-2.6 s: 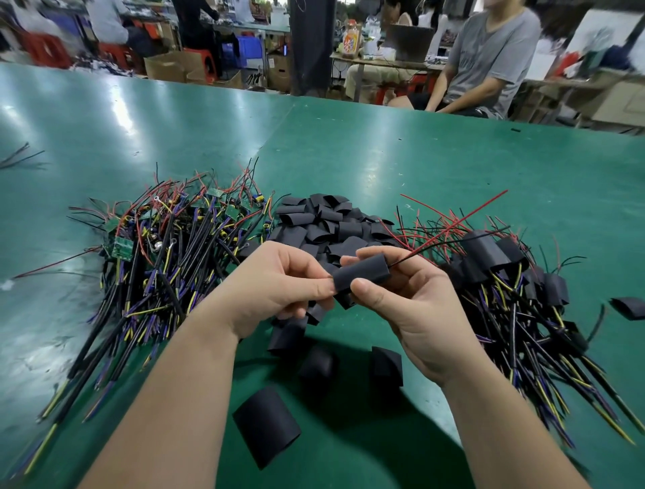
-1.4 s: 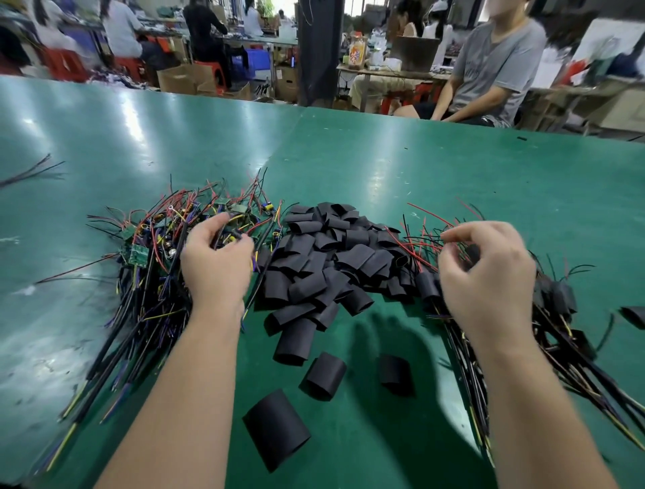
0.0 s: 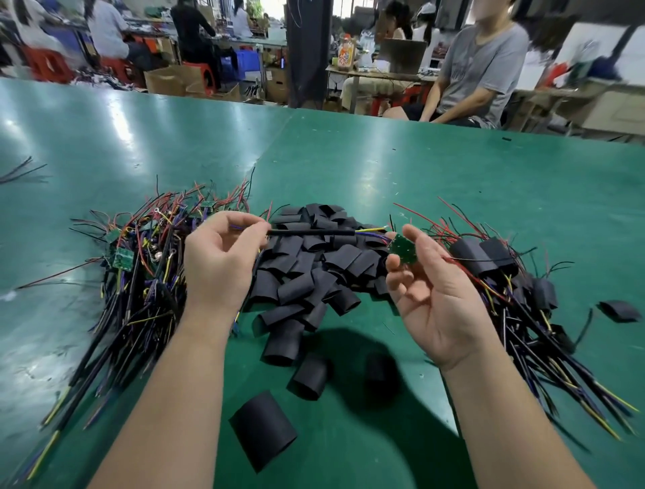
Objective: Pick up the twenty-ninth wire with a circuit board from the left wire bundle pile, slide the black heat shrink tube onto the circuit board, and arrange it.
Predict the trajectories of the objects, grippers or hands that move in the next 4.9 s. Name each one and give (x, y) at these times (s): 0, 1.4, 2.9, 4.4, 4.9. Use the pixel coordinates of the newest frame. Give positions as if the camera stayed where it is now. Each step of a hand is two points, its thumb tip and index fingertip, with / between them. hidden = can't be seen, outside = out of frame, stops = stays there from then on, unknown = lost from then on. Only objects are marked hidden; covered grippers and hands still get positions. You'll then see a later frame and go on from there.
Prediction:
wire with circuit board: (388, 243) (318, 252) (349, 291) (341, 277) (348, 297)
black heat shrink tube: hidden (357, 261) (489, 225) stops
left hand: (261, 224)/(262, 219) (315, 262)/(318, 276) (343, 304)/(338, 318) (339, 294)/(336, 305) (340, 312)/(335, 321)
right hand: (416, 240)/(404, 228) (363, 261)/(341, 245) (507, 223)/(481, 217) (510, 223)/(491, 212) (501, 226)/(499, 212)

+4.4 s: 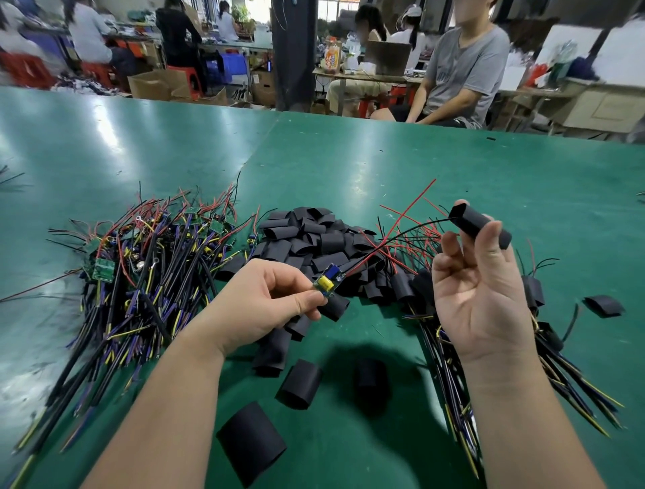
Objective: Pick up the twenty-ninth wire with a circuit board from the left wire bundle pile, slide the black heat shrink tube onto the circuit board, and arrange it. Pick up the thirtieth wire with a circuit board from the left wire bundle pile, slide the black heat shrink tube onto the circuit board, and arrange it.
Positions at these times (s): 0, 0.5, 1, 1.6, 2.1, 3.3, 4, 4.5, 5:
wire with circuit board: (326, 281) (334, 302) (335, 305) (330, 296) (339, 288) (484, 223) (467, 261) (455, 266) hidden
black heat shrink tube: (480, 226) (476, 226) (476, 229) (363, 277) (354, 280) (483, 211) (464, 256) (455, 262) hidden
wire with circuit board: hidden hidden hidden hidden hidden hidden (253, 248) (244, 217) (346, 239)
left hand: (326, 298)/(323, 310) (327, 317)/(322, 327) (331, 323)/(323, 334) (333, 312)/(325, 324) (331, 292)/(324, 310) (233, 251)/(242, 244) (252, 263)/(244, 252) (228, 250)/(222, 230) (288, 264)/(307, 268)
right hand: (492, 223)/(474, 212) (483, 225)/(482, 212) (487, 224)/(476, 203) (360, 288)/(360, 263) (350, 282)/(347, 265) (484, 210)/(492, 206) (453, 258)/(468, 262) (440, 267)/(451, 233) (338, 252)/(341, 221)

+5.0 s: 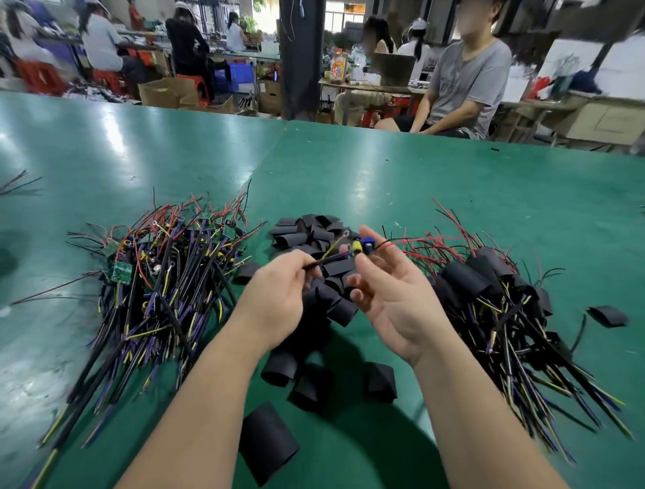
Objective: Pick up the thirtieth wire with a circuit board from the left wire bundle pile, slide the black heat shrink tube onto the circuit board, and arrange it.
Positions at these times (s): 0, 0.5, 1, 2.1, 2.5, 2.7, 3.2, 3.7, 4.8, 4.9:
wire with circuit board: (358, 247) (350, 269) (354, 270) (349, 260) (325, 240) (321, 237) (328, 244) (324, 246) (338, 267) (340, 272)
black heat shrink tube: hidden hidden hidden hidden (314, 308) (314, 301) (397, 281) (446, 255) (470, 241) (465, 252)
left hand: (301, 270)/(319, 274) (324, 267)/(331, 280) (346, 286)/(338, 284) (335, 271)/(345, 273) (310, 250)/(321, 250) (307, 248)/(317, 248) (315, 251)/(326, 249) (305, 258)/(323, 257) (321, 274)/(331, 277) (320, 280)/(330, 280)
right hand: (351, 259)/(354, 229) (344, 268)/(351, 269) (360, 274)/(356, 257) (355, 277)/(361, 247) (297, 317)/(307, 297) (301, 313)/(308, 283) (363, 294)/(383, 270) (468, 240)/(439, 239) (489, 223)/(467, 227) (468, 229)/(479, 225)

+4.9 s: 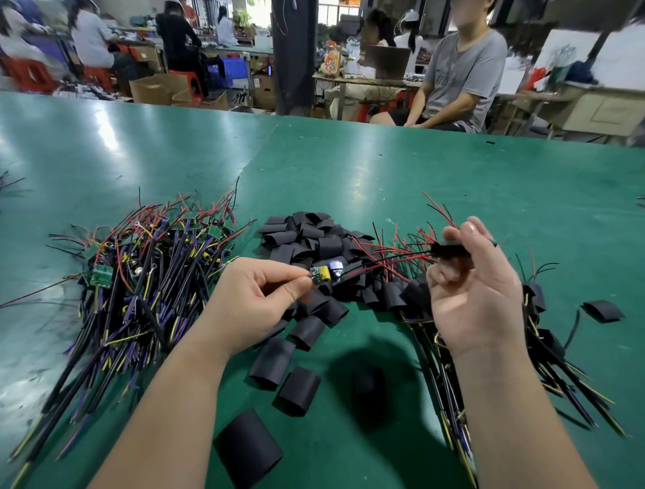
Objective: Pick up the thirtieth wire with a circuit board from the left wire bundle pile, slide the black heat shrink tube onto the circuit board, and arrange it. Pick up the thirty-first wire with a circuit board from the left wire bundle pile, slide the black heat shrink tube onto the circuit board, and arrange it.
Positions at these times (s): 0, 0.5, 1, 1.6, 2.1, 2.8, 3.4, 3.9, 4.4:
wire with circuit board: (326, 272) (331, 262) (333, 268) (333, 276) (336, 305) (343, 287) (469, 230) (471, 245) (473, 258)
black heat shrink tube: (453, 250) (378, 254) (381, 266) (377, 269) (370, 284) (346, 285) (467, 221) (470, 236) (473, 251)
left hand: (305, 281)/(315, 281) (315, 270)/(325, 269) (319, 271)/(328, 276) (322, 286)/(335, 296) (328, 315)/(335, 328) (332, 296)/(329, 321) (237, 256)/(247, 247) (210, 274)/(208, 258) (212, 244)/(211, 254)
right hand: (457, 225)/(468, 222) (378, 256)/(373, 232) (376, 274)/(380, 243) (385, 268)/(364, 254) (374, 288)/(354, 248) (327, 288)/(339, 232) (464, 209)/(482, 199) (407, 242)/(399, 237) (336, 292)/(333, 298)

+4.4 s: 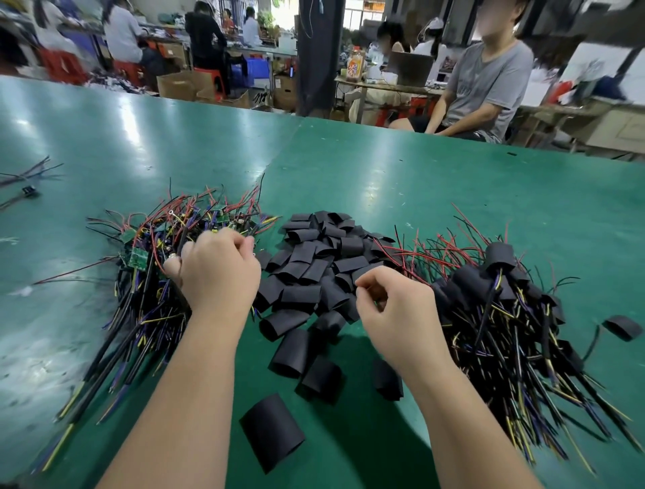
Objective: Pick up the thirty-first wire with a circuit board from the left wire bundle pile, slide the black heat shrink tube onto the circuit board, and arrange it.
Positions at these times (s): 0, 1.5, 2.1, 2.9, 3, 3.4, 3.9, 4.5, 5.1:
wire with circuit board: (245, 230) (331, 247) (322, 238) (329, 252) (329, 252) (329, 252) (332, 257) stops
black heat shrink tube: hidden hidden (350, 268) (486, 235) (486, 232) (494, 237) (471, 232) stops
left hand: (242, 236)/(240, 245) (321, 257)/(325, 267) (311, 247)/(316, 254) (315, 261)/(323, 268) (316, 261)/(324, 268) (315, 261)/(322, 267) (320, 263)/(324, 271) stops
right hand: (361, 289)/(358, 294) (341, 301)/(350, 265) (338, 288)/(339, 252) (481, 236)/(483, 229) (482, 237)/(483, 221) (486, 237)/(496, 231) (471, 237)/(464, 214) (474, 232)/(470, 214) (470, 236)/(479, 221)

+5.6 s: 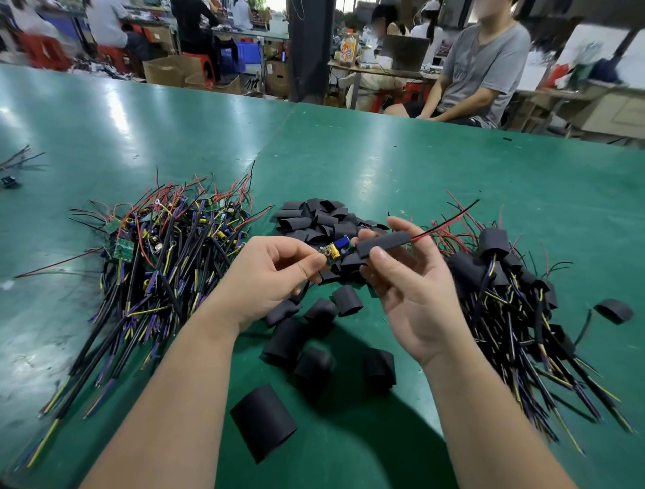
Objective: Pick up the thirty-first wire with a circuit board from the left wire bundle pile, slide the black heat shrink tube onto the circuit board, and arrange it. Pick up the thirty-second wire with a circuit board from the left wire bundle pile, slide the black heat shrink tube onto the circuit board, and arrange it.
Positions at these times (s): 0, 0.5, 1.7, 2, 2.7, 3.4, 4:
wire with circuit board: (337, 247) (349, 266) (412, 262) (426, 261) (426, 261) hidden hidden
black heat shrink tube: (383, 243) (359, 261) (415, 255) (426, 254) stops
wire with circuit board: hidden hidden hidden hidden (219, 219) (376, 235) (352, 252)
left hand: (325, 257)/(326, 267) (334, 276)/(334, 289) (243, 262)/(242, 239) (242, 254)/(240, 244) (207, 240)/(219, 209) (284, 241)/(308, 219) (326, 261)/(340, 234)
right hand: (375, 256)/(386, 222) (354, 275)/(353, 242) (392, 254)/(390, 246) (345, 278)/(341, 275) (348, 285)/(340, 283) (384, 239)/(384, 234) (365, 242)/(358, 249)

